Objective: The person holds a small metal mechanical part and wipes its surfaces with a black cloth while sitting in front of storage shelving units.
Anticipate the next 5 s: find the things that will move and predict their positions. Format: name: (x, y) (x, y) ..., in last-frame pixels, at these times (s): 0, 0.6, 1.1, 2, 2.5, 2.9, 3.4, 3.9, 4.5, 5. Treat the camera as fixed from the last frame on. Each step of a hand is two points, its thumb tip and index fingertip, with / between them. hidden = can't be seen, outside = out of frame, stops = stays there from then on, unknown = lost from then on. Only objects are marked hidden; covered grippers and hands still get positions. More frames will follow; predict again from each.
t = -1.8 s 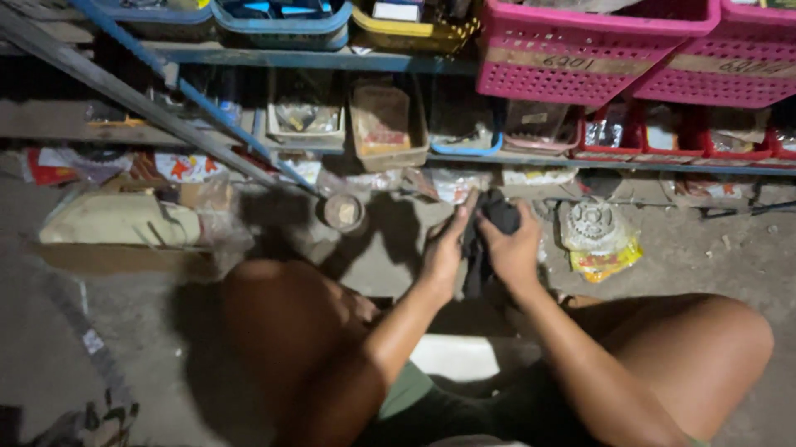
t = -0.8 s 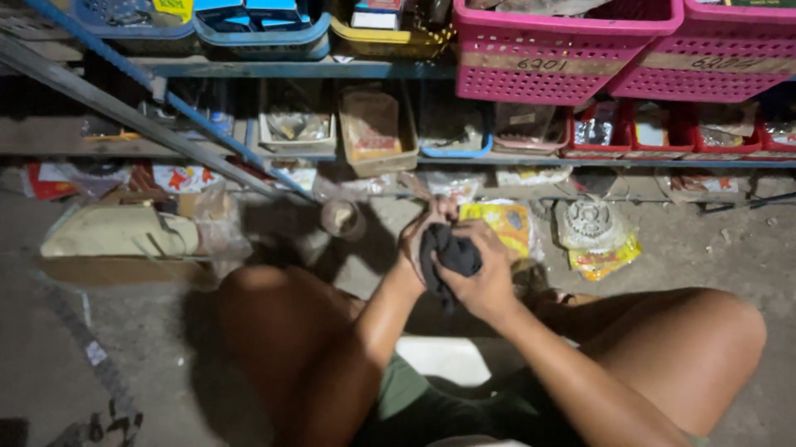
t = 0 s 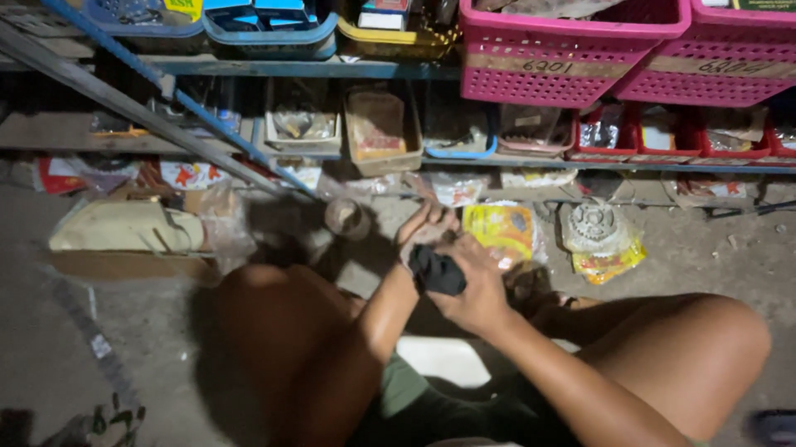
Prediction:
black cloth: (437, 271) (438, 300) (442, 278) (424, 180) (415, 192) (452, 241) (681, 256) (677, 258) (647, 261) (628, 270)
small clear-bagged metal part: (429, 236) (416, 232) (415, 222) (373, 129) (369, 131) (398, 136) stops
pink-printed plastic packet of parts: (553, 7) (553, 7) (553, 7) (553, 7) (553, 7) (553, 7) (553, 7) (673, 23) outside (613, 65)
left hand: (427, 200)/(430, 220) (407, 179)/(419, 198) (402, 189)/(409, 191) (367, 131)/(366, 119) (356, 135)/(355, 129) (438, 182)/(444, 176) (619, 102)/(598, 19) (651, 69)/(624, 21) outside (574, 92)/(575, 66)
right hand: (426, 286)/(431, 255) (431, 293)/(426, 261) (443, 247)/(436, 239) (410, 141)/(420, 147) (410, 149)/(419, 155) (456, 190)/(445, 186) (687, 171)/(666, 170) (681, 178)/(655, 173) (647, 188)/(623, 179) (659, 193)/(617, 155)

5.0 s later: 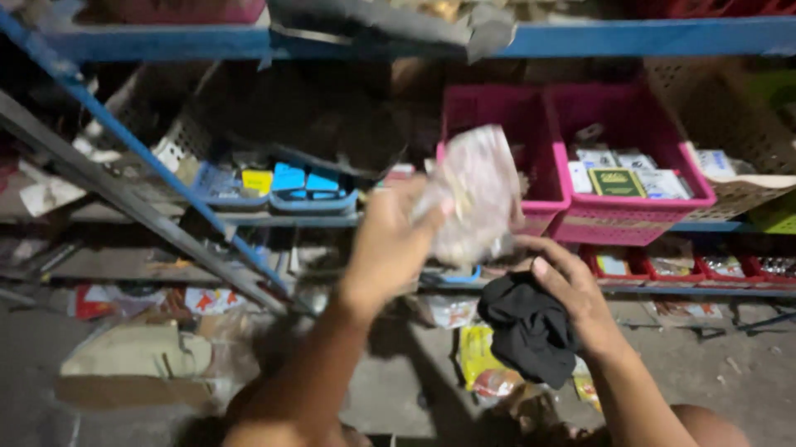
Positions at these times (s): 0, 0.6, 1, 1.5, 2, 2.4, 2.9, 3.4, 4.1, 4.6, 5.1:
black cloth: (530, 325) (477, 384) (480, 374) (475, 371) (486, 376) (490, 380) (438, 337) (474, 324) (457, 321) (462, 315) (461, 324)
pink-printed plastic packet of parts: (475, 196) (445, 309) (438, 317) (441, 311) (437, 320) (439, 337) (429, 307) (412, 310) (439, 341) stops
left hand: (451, 211)/(453, 197) (432, 302)/(444, 304) (421, 304)/(440, 303) (423, 303)/(442, 303) (404, 290)/(441, 296) (434, 315)/(448, 322) (424, 302)/(437, 304) (401, 288)/(419, 296) (429, 293)/(449, 303) (449, 316)/(457, 330) (453, 353)/(459, 339)
right hand: (533, 268)/(513, 246) (471, 324)/(467, 334) (469, 322)/(473, 338) (476, 305)/(474, 313) (463, 319)/(469, 330) (466, 329)/(471, 328) (430, 341)/(442, 308) (457, 338)/(474, 300) (441, 323)/(449, 303) (450, 312)/(458, 293) (443, 321)/(448, 304)

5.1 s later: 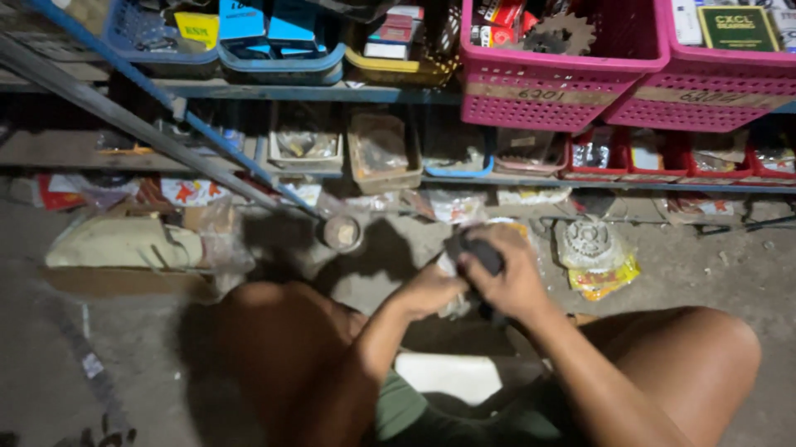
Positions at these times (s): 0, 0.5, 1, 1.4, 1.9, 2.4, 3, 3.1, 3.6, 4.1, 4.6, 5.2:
black cloth: (480, 258) (465, 275) (488, 256) (490, 252) (463, 268) (461, 266) (475, 246) (481, 250) (458, 267) (481, 240) (478, 245) (469, 260)
pink-printed plastic packet of parts: (451, 273) (458, 250) (455, 275) (453, 256) (448, 237) (447, 237) (443, 231) (449, 240) (457, 238) (460, 263) (457, 265) (458, 254)
left hand: (465, 284)/(470, 268) (466, 295)/(473, 270) (470, 300)/(475, 261) (448, 234)/(460, 247) (429, 216)/(443, 231) (425, 220)/(435, 231) (446, 226)/(445, 225) (472, 250)/(454, 231) (468, 276)/(472, 243) (469, 280)/(476, 248) stops
right hand: (459, 255)/(467, 236) (457, 275)/(455, 255) (473, 261)/(474, 246) (478, 244)/(485, 229) (451, 267)/(458, 250) (456, 265)/(459, 250) (467, 245)/(472, 228) (468, 244)/(473, 227) (461, 274)/(452, 252) (476, 253)/(468, 232) (467, 252)/(464, 234) (464, 262)/(459, 244)

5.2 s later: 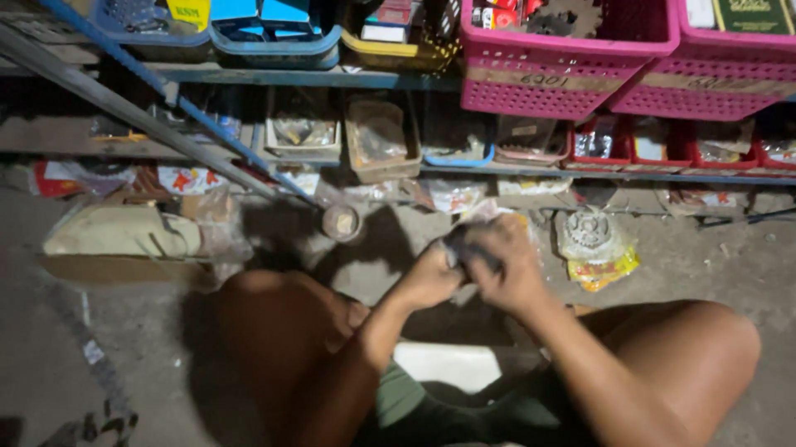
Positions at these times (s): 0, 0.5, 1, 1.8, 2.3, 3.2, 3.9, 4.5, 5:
black cloth: (471, 252) (478, 245) (465, 256) (480, 247) (493, 248) (476, 260) (484, 250) (471, 263) (490, 243)
pink-printed plastic packet of parts: (460, 246) (458, 237) (452, 218) (460, 214) (446, 240) (447, 241) (449, 248) (450, 257) (452, 263)
left hand: (467, 273)/(479, 245) (454, 220)/(460, 228) (424, 197)/(429, 214) (460, 213)/(455, 214) (454, 228)/(462, 233) (452, 249)/(449, 234) (455, 255)/(452, 236) (468, 266)/(475, 235) (466, 264)/(467, 239)
right hand: (466, 255)/(462, 236) (469, 247)/(473, 229) (451, 258)/(456, 242) (471, 248)/(476, 231) (482, 236)/(490, 225) (475, 257)/(479, 243) (481, 250)/(484, 233) (471, 255)/(474, 243) (480, 240)/(484, 226)

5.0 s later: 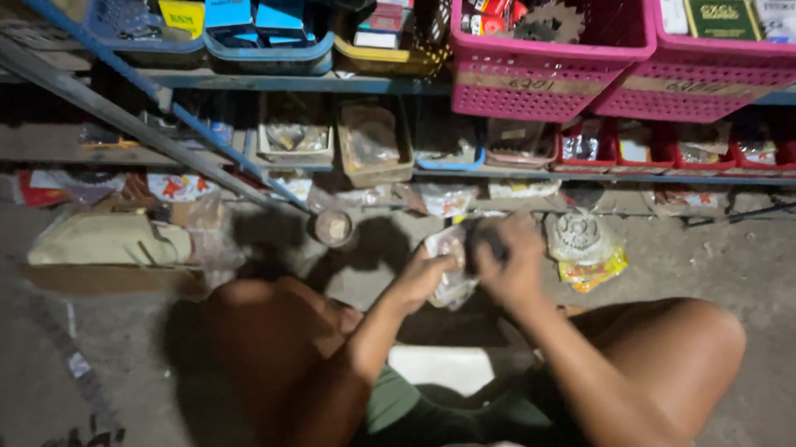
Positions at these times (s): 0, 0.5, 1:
black cloth: (486, 243) (497, 235) (466, 251)

